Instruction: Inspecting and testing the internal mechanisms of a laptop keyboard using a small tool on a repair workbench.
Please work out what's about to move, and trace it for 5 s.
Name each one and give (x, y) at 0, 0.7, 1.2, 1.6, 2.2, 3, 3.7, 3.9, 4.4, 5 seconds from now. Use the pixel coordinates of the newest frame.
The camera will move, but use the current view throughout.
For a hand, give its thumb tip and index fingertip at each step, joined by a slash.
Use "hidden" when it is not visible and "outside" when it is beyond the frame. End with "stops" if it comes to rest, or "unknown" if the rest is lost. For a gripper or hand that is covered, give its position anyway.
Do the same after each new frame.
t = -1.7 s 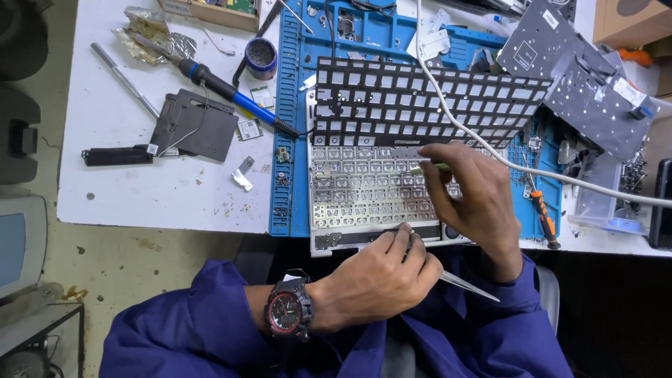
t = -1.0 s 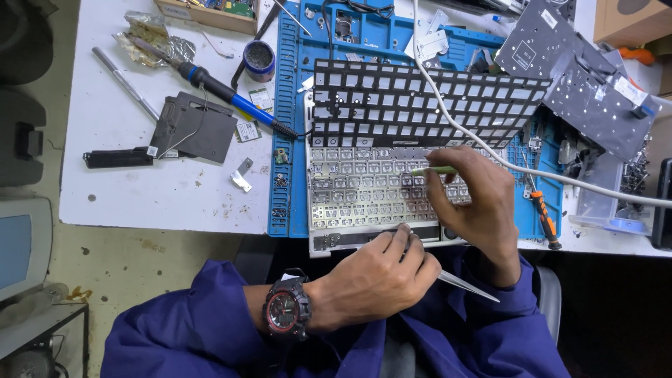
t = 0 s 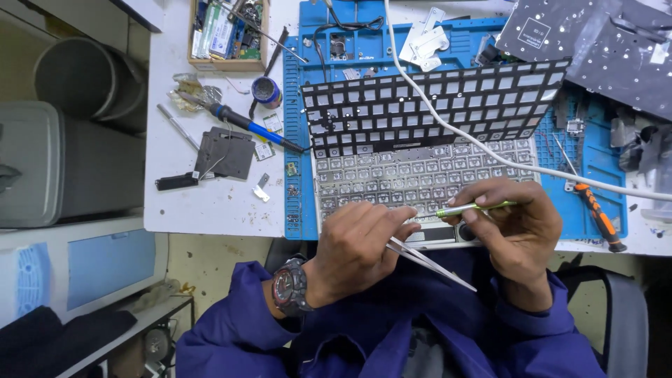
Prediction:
green precision screwdriver: (470, 209) (526, 203) (535, 199) (509, 270) (439, 198) (406, 159) (408, 158) (407, 157) (411, 151) hidden
metal tweezers: (425, 261) (297, 207) (297, 206) (475, 311) (440, 274) (431, 273) stops
left hand: (415, 226)/(413, 212) (283, 196)/(290, 188) (279, 196)/(286, 185) (418, 283)/(433, 278) (422, 238)/(418, 242) (410, 243)/(418, 230) (411, 244)/(420, 229) (412, 244)/(420, 229) (411, 242)/(420, 227) (414, 247)/(423, 229)
right hand: (468, 211)/(484, 203) (520, 205)/(537, 198) (534, 202)/(546, 178) (499, 274)/(508, 225) (420, 207)/(426, 198) (406, 159)/(411, 159) (403, 159)/(412, 157) (397, 162)/(407, 158) (396, 155)/(425, 148) (410, 164)/(418, 163)

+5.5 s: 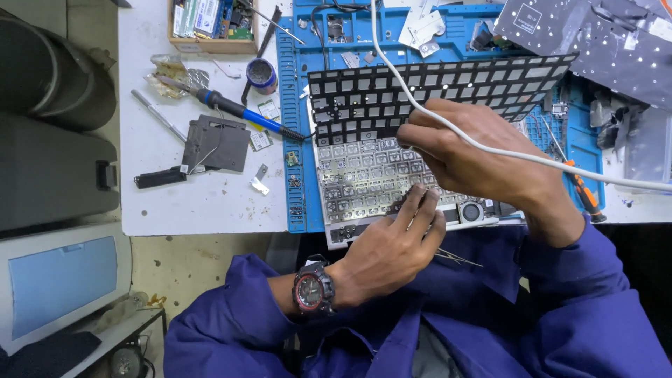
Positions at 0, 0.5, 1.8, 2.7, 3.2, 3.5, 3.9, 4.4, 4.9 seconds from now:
green precision screwdriver: hidden hidden (498, 203) (508, 209) (491, 195) (489, 195) (492, 197) (509, 200) (520, 203)
metal tweezers: (452, 256) (450, 256) (459, 229) (494, 188) (491, 177) (488, 178) (493, 182) (497, 181) (505, 186)
left hand: (426, 230)/(437, 213) (424, 232)/(437, 213) (451, 216)/(440, 206) (422, 198)/(414, 141) (417, 195)/(399, 130) (417, 195)/(399, 132) (416, 187)/(400, 133) (399, 168)/(401, 169) (310, 187)/(337, 170)
right hand: (424, 142)/(419, 144) (415, 158)/(385, 136) (479, 214)/(498, 195) (474, 191)/(472, 170) (451, 175)/(454, 159) (448, 176)/(451, 162) (453, 178)/(455, 163) (472, 182)/(470, 170) (483, 182)/(481, 175)

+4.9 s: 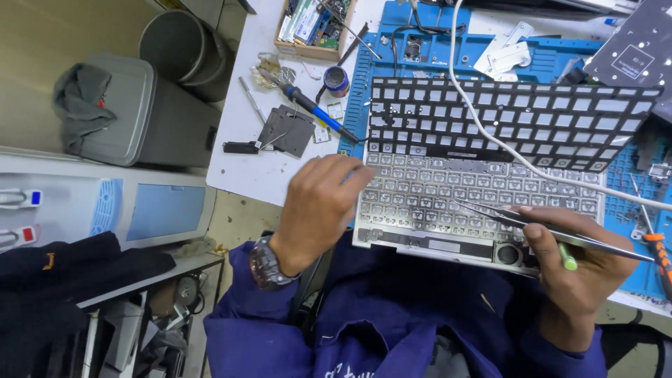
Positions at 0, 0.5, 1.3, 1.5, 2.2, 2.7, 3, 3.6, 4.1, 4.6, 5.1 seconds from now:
green precision screwdriver: (564, 253) (554, 251) (555, 252) (554, 252) (646, 277) (576, 195) (529, 168) (522, 165) (522, 164) (528, 162) (509, 165)
metal tweezers: (551, 230) (544, 230) (544, 230) (544, 230) (504, 296) (472, 217) (468, 220) stops
left hand: (348, 178)/(376, 169) (321, 176)/(334, 180) (323, 177)/(341, 173) (330, 178)/(349, 174) (467, 276)/(449, 264) (439, 202)/(436, 204) stops
right hand: (526, 220)/(527, 212) (518, 218)/(524, 211) (519, 219)/(523, 211) (516, 219)/(521, 210) (615, 266)/(621, 251) (560, 188)/(573, 176) (528, 170)/(561, 160) (518, 170)/(552, 165) (517, 168)/(552, 165) (505, 167)/(543, 168) (517, 165)/(539, 171)

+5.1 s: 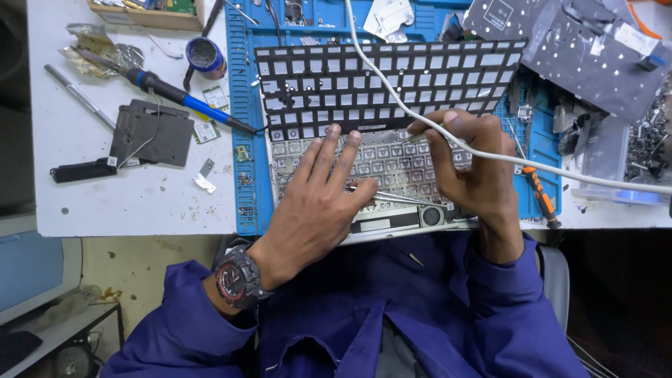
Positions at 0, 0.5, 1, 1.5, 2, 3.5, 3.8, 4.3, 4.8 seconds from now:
green precision screwdriver: (423, 134) (423, 132) (427, 134) (438, 129) (428, 137) hidden hidden hidden hidden
metal tweezers: (393, 196) (392, 198) (393, 198) (393, 198) (393, 199) (447, 232) (462, 231) (485, 176) (498, 195)
left hand: (358, 189)/(362, 187) (358, 191)/(363, 187) (359, 189)/(363, 187) (358, 189)/(361, 189) (360, 192)/(360, 189) (394, 235)/(391, 206) (389, 217)/(389, 188) (382, 207)/(378, 183) (378, 200)/(378, 175)
right hand: (430, 133)/(452, 137) (429, 128)/(440, 130) (430, 132)/(424, 123) (438, 125)/(437, 106) (414, 136)/(420, 113) (424, 241)/(419, 220) (423, 228)/(422, 218) (437, 167)/(448, 153) (442, 178)/(452, 166)

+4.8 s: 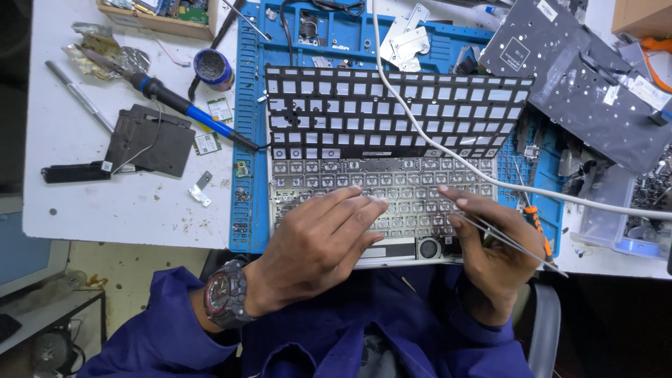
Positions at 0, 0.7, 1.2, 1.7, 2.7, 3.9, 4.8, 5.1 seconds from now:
green precision screwdriver: hidden hidden hidden hidden hidden hidden (518, 185) outside
metal tweezers: (506, 239) (489, 270) (465, 290) (494, 262) outside (473, 348) (389, 263) (388, 259)
left hand: (382, 232)/(384, 206) (376, 231)/(378, 205) (382, 248)/(379, 241) (254, 209)/(262, 204) outside (436, 317)/(441, 311) (393, 240)/(388, 202) (377, 227)/(388, 196)
right hand: (449, 214)/(461, 203) (449, 253)/(461, 245) (443, 287)/(436, 267) (489, 255)/(493, 256) unknown

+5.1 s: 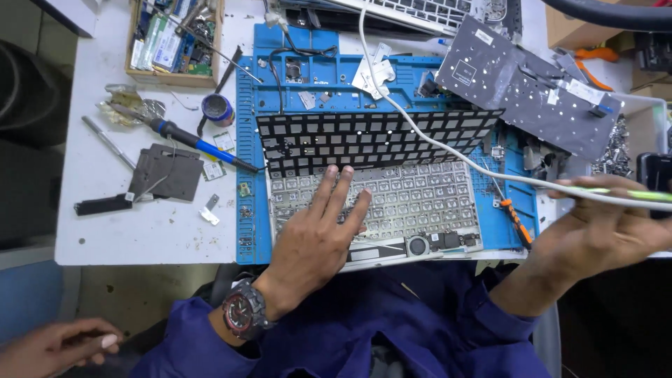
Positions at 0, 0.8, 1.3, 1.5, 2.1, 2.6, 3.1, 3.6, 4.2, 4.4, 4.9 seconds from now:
green precision screwdriver: (620, 193) (445, 156) (438, 148) (439, 149) (431, 150) (442, 152) (492, 189) (481, 206) (463, 205) (455, 205) (452, 198)
metal tweezers: (373, 246) (378, 232) (375, 233) (378, 234) (378, 231) (377, 235) (406, 288) (415, 276) (410, 275) (410, 276) (410, 269)
left hand: (361, 219)/(368, 191) (347, 210)/(376, 182) (347, 208)/(374, 182) (355, 208)/(376, 183) (355, 208)/(376, 182) (360, 209)/(375, 181) (406, 256)/(401, 231) (399, 247)/(410, 238) (394, 247)/(405, 237) stops
right hand: (606, 179)/(643, 183) (431, 163)/(466, 146) (421, 149)/(463, 135) (421, 153)/(461, 137) (416, 154)/(454, 138) (426, 153)/(464, 141) (475, 188)/(530, 183) (470, 211)/(513, 210) (450, 209)/(486, 200) (437, 213)/(479, 206) (439, 202)/(475, 196)

